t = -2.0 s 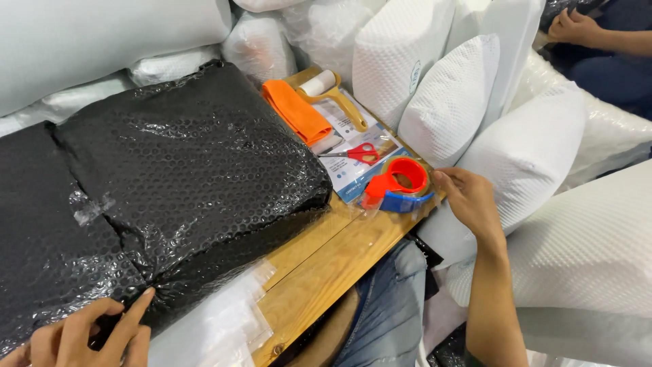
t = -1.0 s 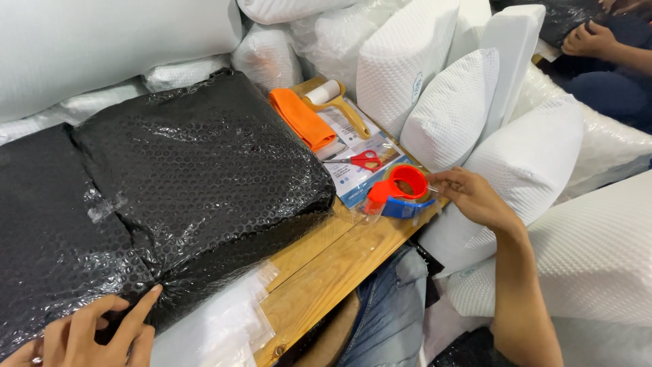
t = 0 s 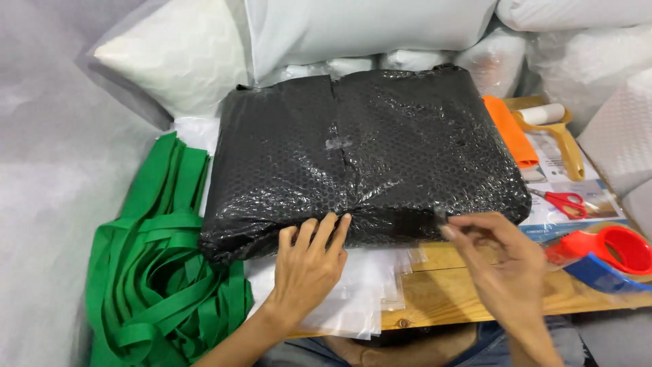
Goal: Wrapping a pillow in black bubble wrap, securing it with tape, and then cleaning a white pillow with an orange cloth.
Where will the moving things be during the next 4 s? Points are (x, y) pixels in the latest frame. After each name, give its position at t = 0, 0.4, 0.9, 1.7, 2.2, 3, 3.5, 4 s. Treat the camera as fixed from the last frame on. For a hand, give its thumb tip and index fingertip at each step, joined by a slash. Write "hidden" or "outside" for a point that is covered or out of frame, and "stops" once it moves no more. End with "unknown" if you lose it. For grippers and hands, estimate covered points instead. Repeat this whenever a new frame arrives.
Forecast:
piece of clear tape: (441, 217) (358, 203) (346, 207) stops
left hand: (336, 239)/(347, 217) (332, 245)/(344, 219) (334, 254)/(348, 219) (327, 255)/(349, 222) (328, 256)/(343, 220) (328, 256)/(349, 221) (324, 263)/(359, 230) (310, 255)/(349, 234)
right hand: (449, 232)/(454, 222) (360, 213)/(370, 208) (347, 218)/(360, 219) (344, 218)/(357, 218) (341, 216)/(353, 222) (344, 215)/(358, 220) (342, 216)/(360, 217) (338, 200)/(362, 214)

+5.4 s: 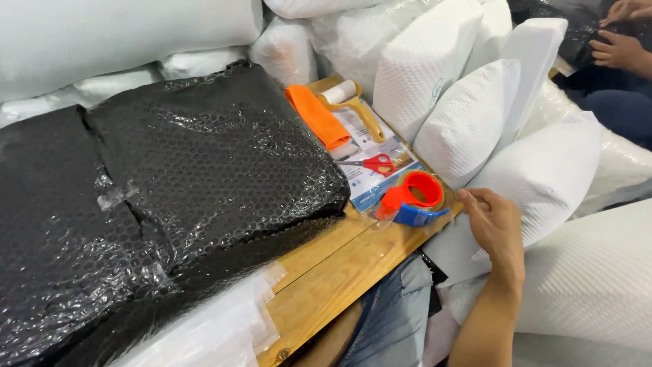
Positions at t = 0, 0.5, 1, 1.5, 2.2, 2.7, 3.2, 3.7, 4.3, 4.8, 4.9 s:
piece of clear tape: hidden (450, 213) (452, 210) (452, 212) (450, 214) (452, 211) (485, 207) (481, 207) (284, 249) (333, 238) (340, 228)
right hand: (460, 190)/(461, 194) (450, 213)/(456, 200) (457, 211)/(456, 198) (460, 214)/(459, 198) (459, 212)/(463, 197) (461, 211)/(465, 195) (488, 203)/(495, 195) (493, 223)/(509, 215) (295, 256)/(316, 243) (337, 243)/(342, 230) (338, 237)/(341, 225)

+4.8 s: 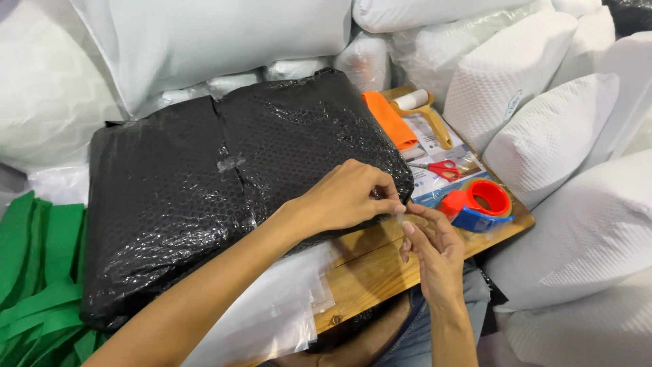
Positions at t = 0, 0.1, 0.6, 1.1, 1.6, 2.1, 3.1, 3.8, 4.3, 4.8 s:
piece of clear tape: (400, 215) (408, 208) (419, 208) (403, 193) (390, 191) (380, 189) (375, 191) stops
left hand: (399, 207)/(392, 206) (412, 203)/(400, 207) (392, 214)/(388, 196) (383, 195)/(384, 185) (371, 192)/(373, 187) (370, 192)/(369, 185) (365, 194)/(367, 185) stops
right hand: (402, 223)/(408, 213) (404, 218)/(407, 209) (424, 212)/(422, 213) (406, 200)/(406, 197) (396, 198)/(396, 199) (383, 195)/(383, 199) (380, 194)/(380, 198) (375, 192)/(379, 197) (372, 190)/(378, 199) (379, 195)/(395, 206)

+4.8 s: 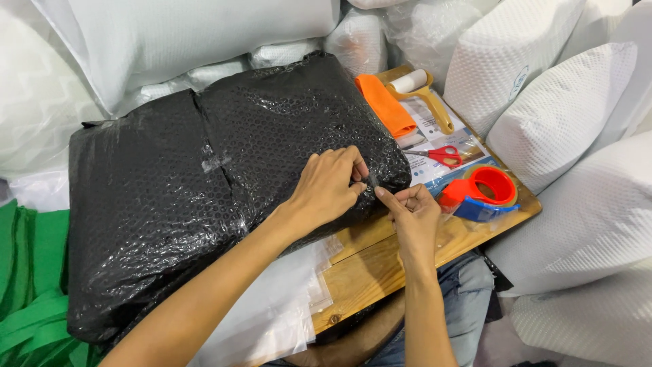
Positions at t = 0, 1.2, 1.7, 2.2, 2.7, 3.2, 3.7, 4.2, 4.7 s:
red and blue tape dispenser: (481, 194) (481, 194) (481, 194) (481, 194) (491, 193) (492, 194) (496, 194) (496, 192) (486, 214)
piece of clear tape: hidden hidden hidden hidden (505, 217) (510, 220) (504, 224) (506, 223) (352, 214)
left hand: (358, 188)/(361, 175) (257, 191)/(245, 183) (292, 208)/(281, 203) (434, 220)/(438, 208) (474, 202)/(479, 192) (477, 205)/(479, 190) (477, 197)/(485, 196) (488, 190)/(482, 186) (344, 215)/(343, 216)
right hand: (375, 189)/(393, 200) (426, 189)/(427, 208) (533, 218)/(533, 218) (511, 214)/(516, 213) (515, 218)/(523, 209) (519, 219)/(520, 202) (533, 221)/(516, 199) (511, 233)/(523, 206) (360, 235)/(368, 205)

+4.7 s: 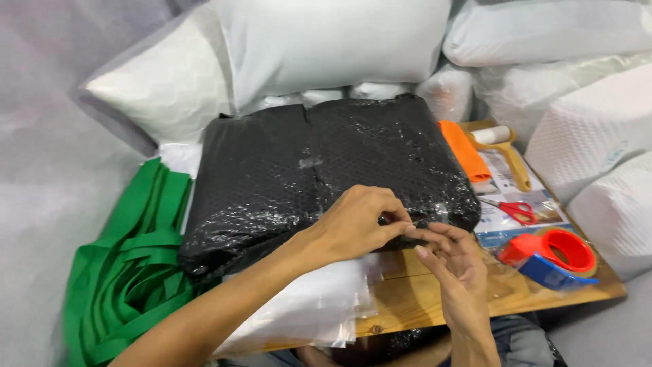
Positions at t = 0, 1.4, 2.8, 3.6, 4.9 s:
piece of clear tape: (416, 228) (218, 237) (209, 248) (212, 245) (207, 235)
left hand: (411, 224)/(409, 227) (192, 248)/(187, 248) (189, 260)/(192, 255) (190, 250)/(185, 241) (189, 251)/(184, 244)
right hand: (418, 250)/(431, 226) (209, 273)/(209, 234) (203, 254)/(191, 240) (209, 255)/(205, 244) (209, 245)/(209, 238)

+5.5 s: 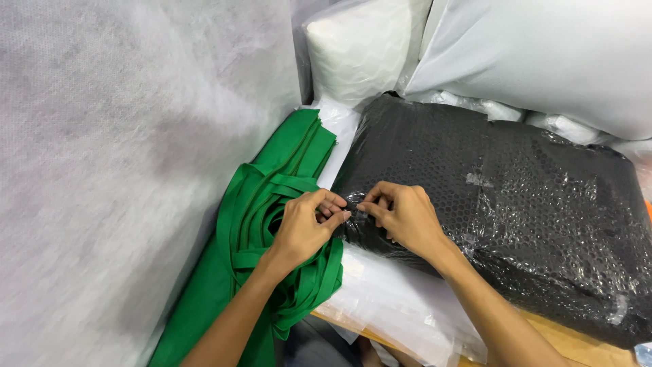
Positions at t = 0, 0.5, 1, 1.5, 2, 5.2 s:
pillow wrapped in black bubble wrap: (489, 206) (489, 206) (489, 206) (481, 211) (542, 204) outside
left hand: (346, 216)/(342, 207) (346, 217)/(340, 209) (373, 184)/(354, 163) (392, 136)/(360, 162) (396, 139)/(386, 137) outside
right hand: (365, 208)/(367, 206) (374, 190)/(385, 188) (604, 187)/(629, 190) (633, 228)/(626, 248) outside outside

